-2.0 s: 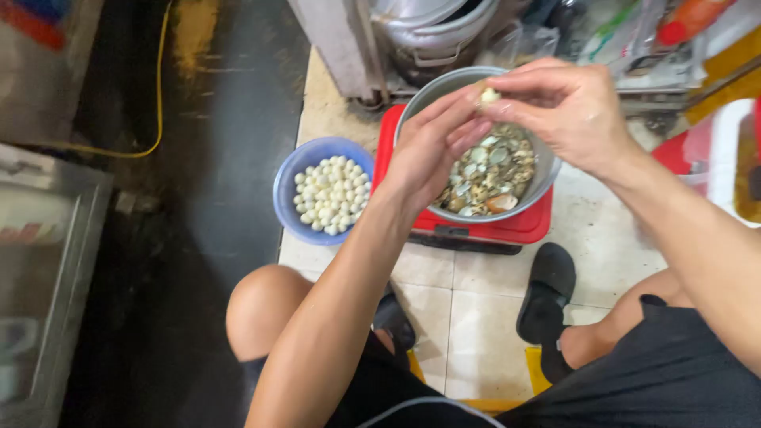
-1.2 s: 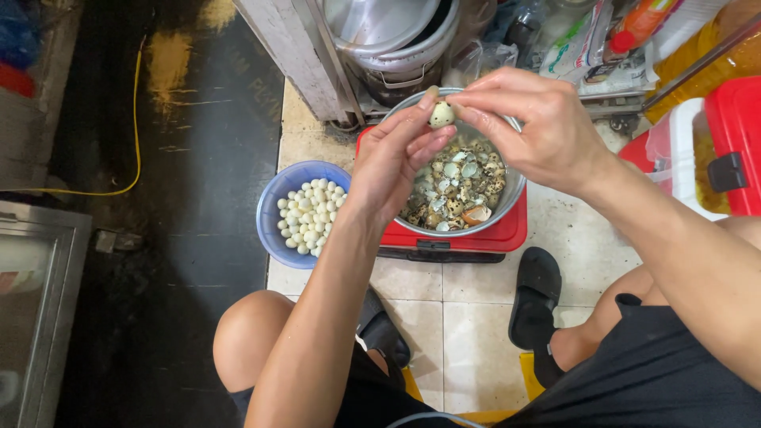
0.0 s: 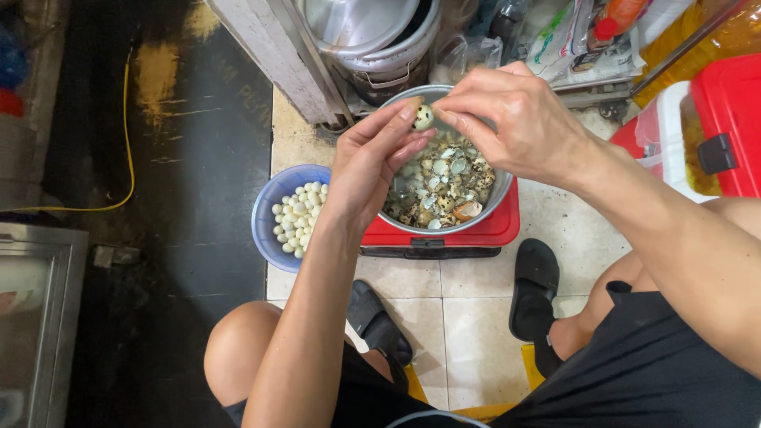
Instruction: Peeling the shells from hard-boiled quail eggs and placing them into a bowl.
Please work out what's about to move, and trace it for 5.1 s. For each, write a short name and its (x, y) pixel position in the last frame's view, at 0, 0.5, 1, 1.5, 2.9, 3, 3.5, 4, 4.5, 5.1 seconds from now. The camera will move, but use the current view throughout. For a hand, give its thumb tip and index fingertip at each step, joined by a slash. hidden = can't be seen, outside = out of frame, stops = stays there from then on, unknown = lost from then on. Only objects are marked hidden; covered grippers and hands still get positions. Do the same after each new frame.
quail egg: (422, 118) (426, 122) (431, 125) (422, 126) (422, 122) (422, 122) (425, 123) (426, 129) (412, 127) (415, 135)
left hand: (402, 115)/(415, 101) (410, 118)/(420, 108) (416, 127)/(425, 108) (408, 121)/(414, 108) (407, 122)/(411, 106) (407, 124)/(411, 107) (410, 124)/(414, 113) (418, 135)/(421, 110) (423, 136)/(408, 111) (431, 137)/(420, 120)
right hand: (452, 123)/(444, 112) (452, 123)/(445, 116) (464, 114)/(457, 107) (449, 132)/(440, 118) (448, 132)/(440, 118) (445, 134)/(438, 117) (449, 129)/(444, 119) (456, 117)/(451, 108) (451, 128)/(448, 115) (443, 139)/(438, 132)

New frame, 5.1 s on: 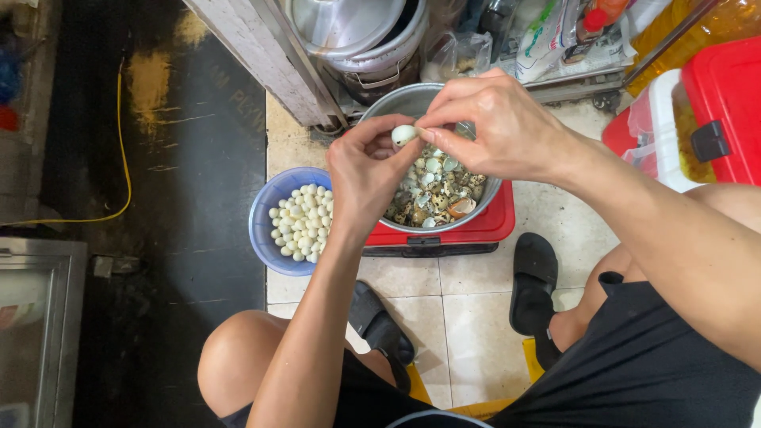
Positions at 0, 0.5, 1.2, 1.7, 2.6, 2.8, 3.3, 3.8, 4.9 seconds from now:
quail egg: (404, 137) (401, 132) (399, 132) (395, 125) (378, 115) (362, 116) (395, 132) (402, 137) (382, 130)
left hand: (421, 138)/(409, 121) (427, 144)/(413, 112) (418, 139)/(406, 111) (413, 139)/(398, 98) (390, 126)/(378, 94) (376, 118)/(360, 89) (414, 136)/(405, 117) (424, 141)/(413, 121) (400, 136)/(392, 108)
right hand: (432, 140)/(427, 132) (432, 134)/(428, 126) (426, 140)/(420, 129) (436, 118)/(435, 111) (451, 127)/(449, 119) (453, 134)/(452, 123) (422, 137)/(416, 123) (429, 140)/(423, 130) (464, 72)/(459, 70)

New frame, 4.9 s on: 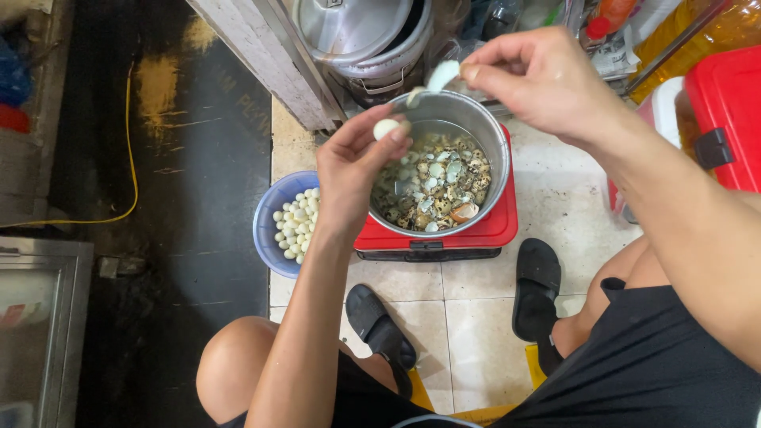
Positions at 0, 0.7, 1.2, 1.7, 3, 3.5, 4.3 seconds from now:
left hand: (404, 135)/(397, 107) (295, 189)/(294, 188) (333, 139)/(337, 133) (376, 126)/(378, 121) (403, 118)/(417, 138) (402, 110)/(419, 138) (403, 111)/(404, 152)
right hand: (469, 73)/(464, 70) (421, 141)/(418, 135) (413, 157)/(407, 142) (422, 166)/(425, 151) (425, 134)/(422, 120) (436, 120)/(427, 112) (438, 133)/(432, 126)

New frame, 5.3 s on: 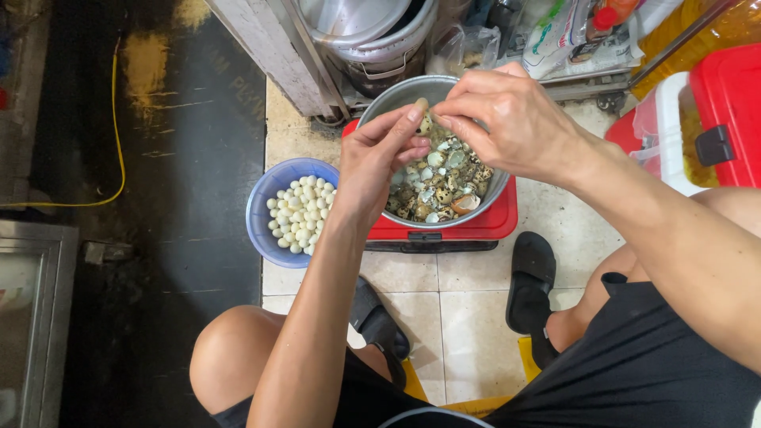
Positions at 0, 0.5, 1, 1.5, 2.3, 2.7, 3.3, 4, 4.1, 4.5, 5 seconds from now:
quail egg: (423, 122) (426, 123) (424, 124) (423, 122) (411, 123) (414, 126) (419, 132) (414, 128) (412, 126) (404, 123) (398, 120)
left hand: (412, 116)/(421, 106) (411, 121)/(421, 107) (410, 121)/(417, 106) (414, 127)/(418, 112) (426, 134)/(413, 109) (429, 135)/(419, 110) (433, 139)/(422, 121) (436, 140)/(425, 114) (431, 137)/(418, 107) (428, 138)/(417, 106) (420, 128)/(410, 97)

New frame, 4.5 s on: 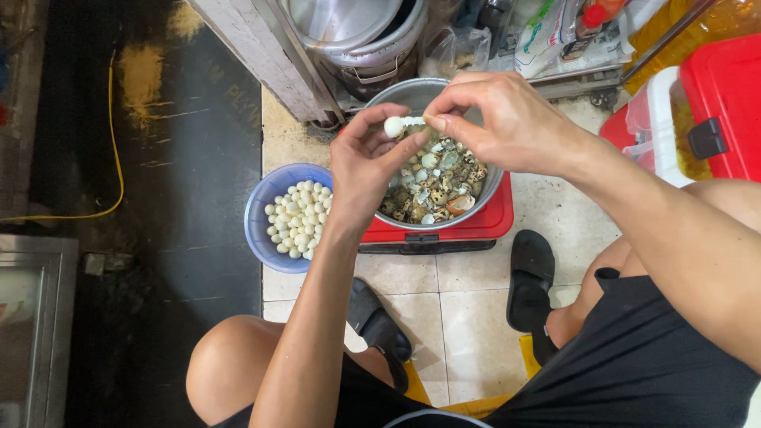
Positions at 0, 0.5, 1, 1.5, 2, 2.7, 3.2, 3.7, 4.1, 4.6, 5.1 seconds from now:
quail egg: (394, 126) (388, 123) (402, 132) (401, 128) (385, 117) (400, 130) (400, 132) (392, 121) (386, 120) (377, 117) (395, 128)
left hand: (418, 140)/(406, 108) (410, 131)/(399, 100) (416, 133)/(409, 115) (420, 141)/(407, 113) (402, 131)/(392, 95) (417, 136)/(407, 113) (418, 137)/(408, 119) (408, 135)/(400, 105) (404, 134)/(391, 104) (392, 125)/(377, 97) (411, 134)/(405, 109)
right hand: (436, 126)/(433, 116) (432, 125)/(433, 116) (426, 136)/(419, 125) (429, 128)/(425, 120) (438, 124)/(440, 117) (426, 137)/(421, 121) (429, 134)/(426, 125) (432, 115)/(429, 108) (438, 116)/(434, 108) (446, 113)/(446, 105) (420, 133)/(417, 118)

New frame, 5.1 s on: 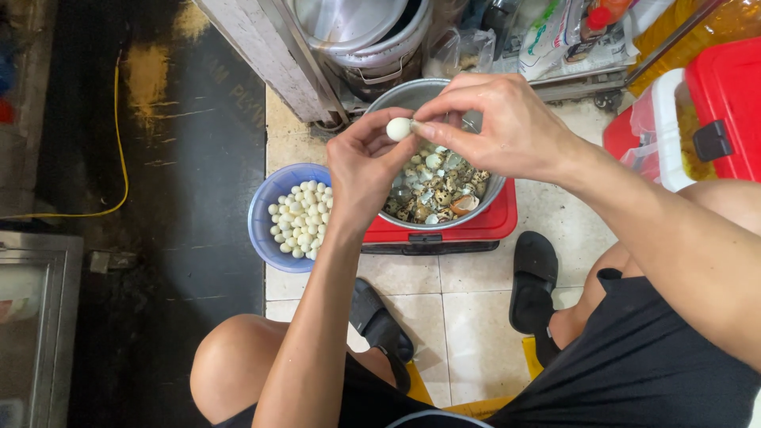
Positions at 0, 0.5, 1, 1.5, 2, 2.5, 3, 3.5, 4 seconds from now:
quail egg: (400, 128) (404, 134) (402, 131) (405, 134) (390, 121) (382, 124) (407, 134) (407, 139) (401, 132)
left hand: (415, 135)/(409, 110) (421, 137)/(413, 120) (418, 137)/(411, 114) (422, 140)/(414, 120) (405, 133)/(397, 101) (391, 127)/(386, 101) (424, 139)/(412, 116) (425, 143)/(414, 125) (416, 142)/(410, 113)
right hand: (424, 133)/(421, 119) (431, 133)/(428, 125) (428, 137)/(424, 123) (434, 135)/(430, 127) (442, 119)/(443, 113) (440, 120)/(445, 106) (433, 139)/(425, 127) (435, 145)/(429, 135) (439, 124)/(438, 118)

